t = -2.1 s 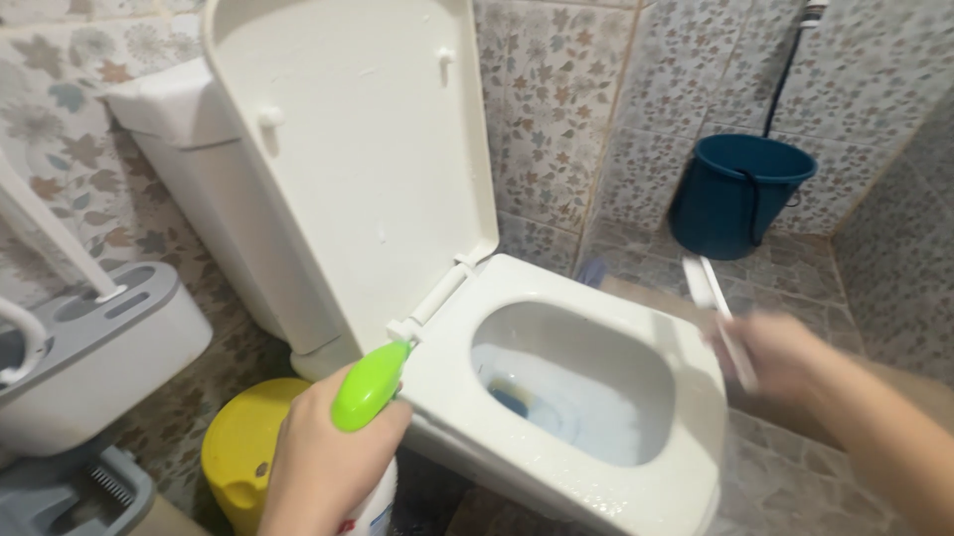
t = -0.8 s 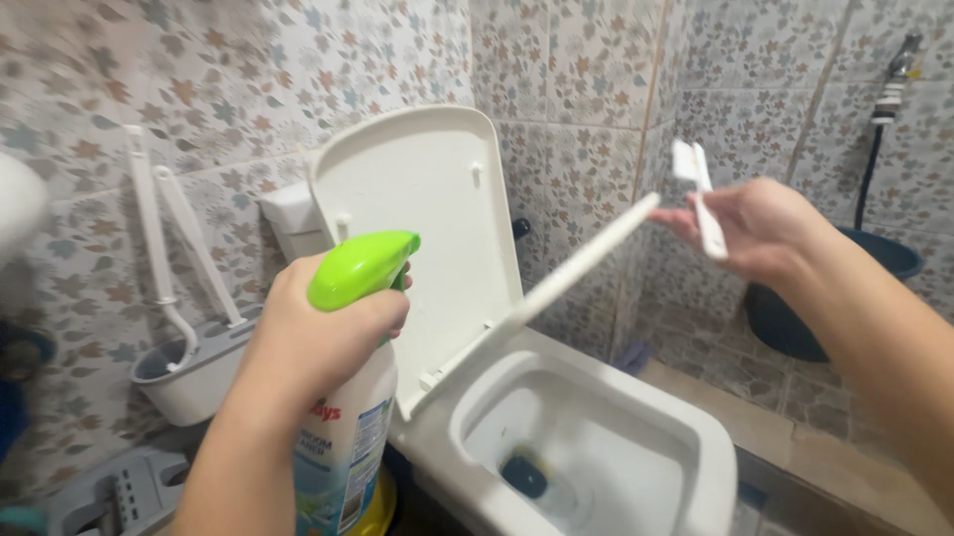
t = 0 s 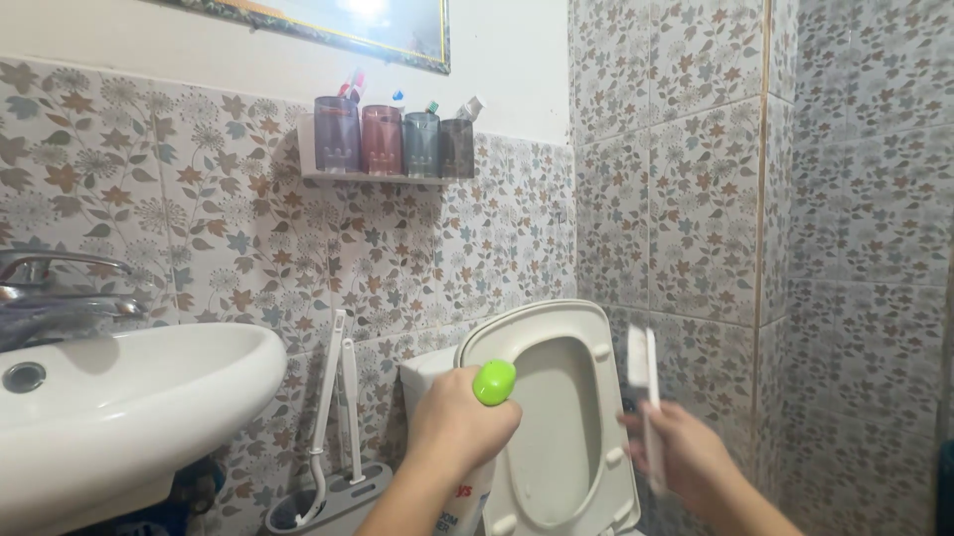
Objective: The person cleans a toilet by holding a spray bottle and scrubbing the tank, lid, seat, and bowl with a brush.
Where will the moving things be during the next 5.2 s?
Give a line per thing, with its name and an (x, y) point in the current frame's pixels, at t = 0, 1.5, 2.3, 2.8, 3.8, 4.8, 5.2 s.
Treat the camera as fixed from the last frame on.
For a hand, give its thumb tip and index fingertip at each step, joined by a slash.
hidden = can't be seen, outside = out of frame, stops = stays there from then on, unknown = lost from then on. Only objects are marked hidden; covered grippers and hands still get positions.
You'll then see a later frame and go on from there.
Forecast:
spray bottle with green nozzle: (474, 476) outside (422, 470) (405, 510) (389, 507) (390, 502) outside
small white scrub brush: (651, 402) outside (544, 382) (549, 345) (495, 384) (498, 344) (485, 373)
left hand: (502, 406)/(495, 396) (591, 509)/(585, 506) (447, 478)/(435, 452) (431, 530)/(423, 479) (408, 512)/(409, 486) (414, 501)/(407, 467) (397, 475)/(394, 453)
right hand: (652, 407)/(638, 410) outside (564, 423)/(566, 415) (552, 387)/(551, 383) (514, 407)/(513, 400) (511, 381)/(514, 380) (500, 407)/(503, 404)

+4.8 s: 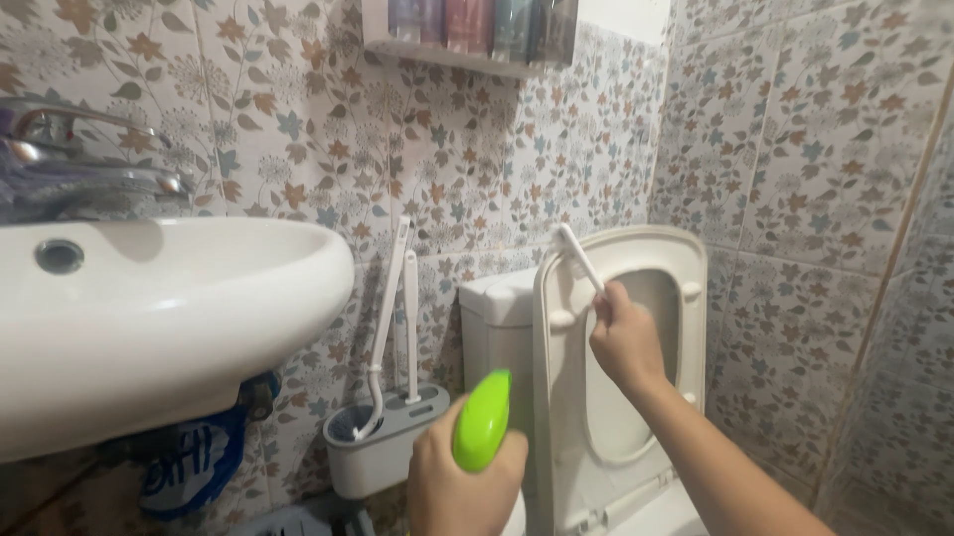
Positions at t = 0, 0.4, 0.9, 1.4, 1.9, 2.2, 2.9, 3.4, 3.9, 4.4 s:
spray bottle with green nozzle: (481, 427) (499, 487) (495, 383) (490, 441) (480, 422) (496, 439) (507, 431) (520, 413) (562, 283) (594, 327)
small white scrub brush: (584, 264) (567, 295) (564, 323) (566, 426) (572, 392) (563, 324) (592, 333) (602, 320) (608, 292) (634, 265)
left hand: (516, 429)/(496, 390) (503, 400)/(490, 373) (527, 306)/(509, 307) (518, 346)/(504, 348) (514, 425)/(503, 406) (525, 442)/(504, 424) (539, 439)/(518, 418) (546, 426)/(534, 402) (594, 294)/(571, 292) (629, 271)/(608, 261)
right hand: (598, 305)/(600, 305) (585, 334)/(586, 331) (585, 350)/(588, 347) (598, 453)/(593, 442) (612, 401)/(606, 399) (613, 356)/(608, 355) (608, 363)/(608, 359) (622, 349)/(623, 351) (621, 324)/(619, 333) (640, 299)/(635, 305)

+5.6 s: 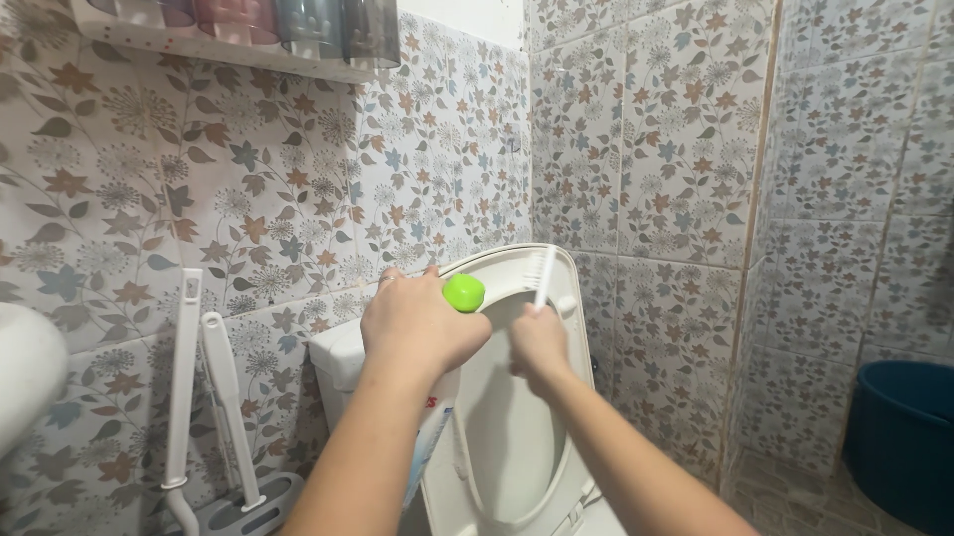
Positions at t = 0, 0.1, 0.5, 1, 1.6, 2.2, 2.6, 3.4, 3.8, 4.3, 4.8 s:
spray bottle with green nozzle: (440, 390) (439, 393) (441, 395) (452, 402) (447, 406) (452, 405) (456, 402) outside outside outside outside
small white scrub brush: (544, 283) (530, 284) (544, 304) (575, 332) (581, 354) (598, 490) (585, 489) outside outside outside (496, 514)
left hand: (461, 319)/(432, 290) (462, 321)/(430, 274) (462, 323)/(429, 278) (463, 332)/(424, 279) (463, 337)/(428, 296) (458, 337)/(427, 303) (463, 336)/(428, 297) outside outside outside outside
right hand: (530, 314)/(524, 327) (520, 318)/(515, 332) (528, 333)/(524, 345) (552, 362)/(545, 373) (565, 381)/(554, 399) (567, 511)/(560, 523) outside outside outside (545, 517)/(519, 505) (541, 505)/(519, 495)

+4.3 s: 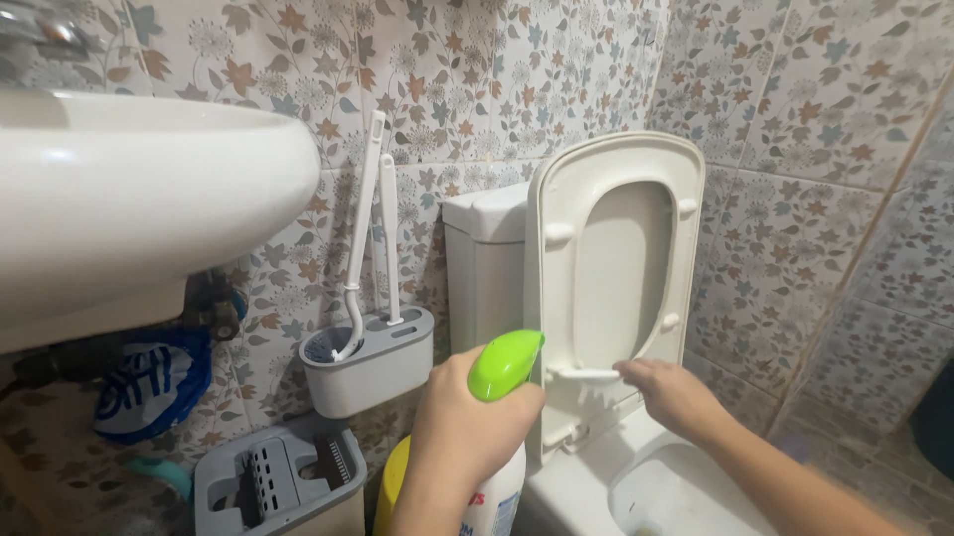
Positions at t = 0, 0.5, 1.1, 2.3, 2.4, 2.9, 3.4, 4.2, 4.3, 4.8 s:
spray bottle with green nozzle: (504, 469) (505, 468) (505, 472) (528, 476) (530, 476) (534, 481) (540, 486) (571, 372) stops
small white scrub brush: (589, 375) (596, 351) (563, 282) (599, 361) (586, 349) (584, 375) (594, 381) (612, 355) (599, 340) (666, 323)
left hand: (529, 383)/(518, 378) (530, 379)/(516, 376) (530, 387)/(515, 384) (563, 391)/(550, 378) (562, 390)/(550, 382) (570, 392)/(555, 384) (577, 398)/(562, 384) (607, 375)/(582, 366) (603, 369)/(579, 356) (596, 376)/(583, 369)
right hand: (639, 361)/(615, 351) (638, 350)/(619, 341) (617, 299)/(599, 293) (649, 367)/(630, 358) (641, 361)/(616, 352) (634, 383)/(608, 372) (639, 392)/(629, 391) (591, 384)/(596, 362) (586, 371)/(589, 348) (696, 368)/(687, 345)

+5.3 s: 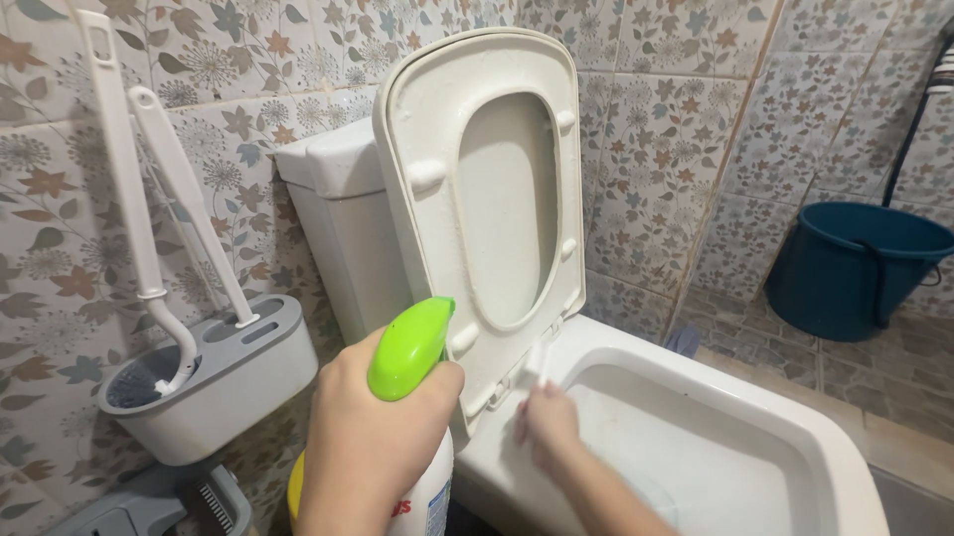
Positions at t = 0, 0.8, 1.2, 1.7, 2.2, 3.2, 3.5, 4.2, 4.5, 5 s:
spray bottle with green nozzle: (410, 357) (438, 352) (437, 357) (433, 355) (431, 346) (419, 484) (425, 500) (441, 505) (444, 511) (447, 515)
small white scrub brush: (534, 369) (569, 339) (589, 327) (583, 328) (586, 323) (495, 412) (521, 416) (574, 367) (532, 450) outside
left hand: (442, 362)/(427, 359) (465, 367)/(452, 359) (468, 367)/(455, 350) (460, 361)/(449, 340) (458, 356)/(449, 338) (447, 366)/(435, 363) (451, 378)/(437, 378) (475, 378)/(457, 363) (478, 384)/(466, 348) (485, 391)/(474, 367)
right hand: (536, 386)/(531, 385) (587, 368)/(589, 358) (591, 338)/(596, 346) (595, 338)/(602, 334) (591, 334)/(600, 340) (532, 429)/(521, 412) (551, 424)/(546, 414) (588, 390)/(582, 381) (566, 458)/(557, 442) (698, 508)/(667, 501)

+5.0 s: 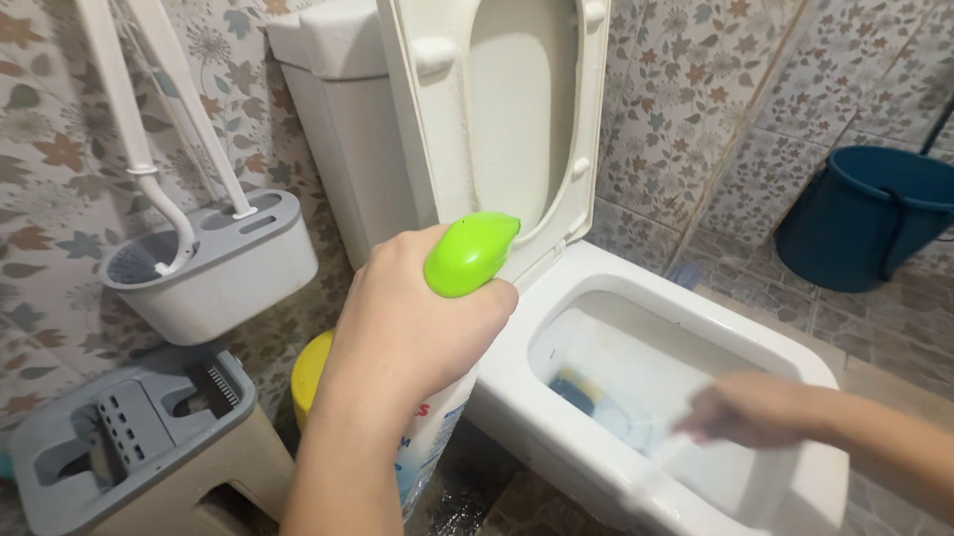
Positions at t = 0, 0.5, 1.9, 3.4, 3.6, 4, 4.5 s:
spray bottle with green nozzle: (447, 396) (503, 419) (887, 510) (554, 337) (503, 326) (474, 329) (481, 341)
small white scrub brush: (659, 465) (558, 383) outside (727, 332) (616, 288) (653, 292) (569, 287)
left hand: (491, 287)/(482, 270) (562, 307)/(547, 283) outside/(889, 531) (606, 331)/(578, 309) (541, 331)/(519, 313) (511, 327)/(488, 301) (509, 335)/(495, 313)
right hand: (686, 434)/(658, 427) (604, 386)/(585, 374) outside (703, 348)/(705, 353) (621, 316)/(625, 311) (646, 318)/(649, 321) (585, 307)/(592, 297)

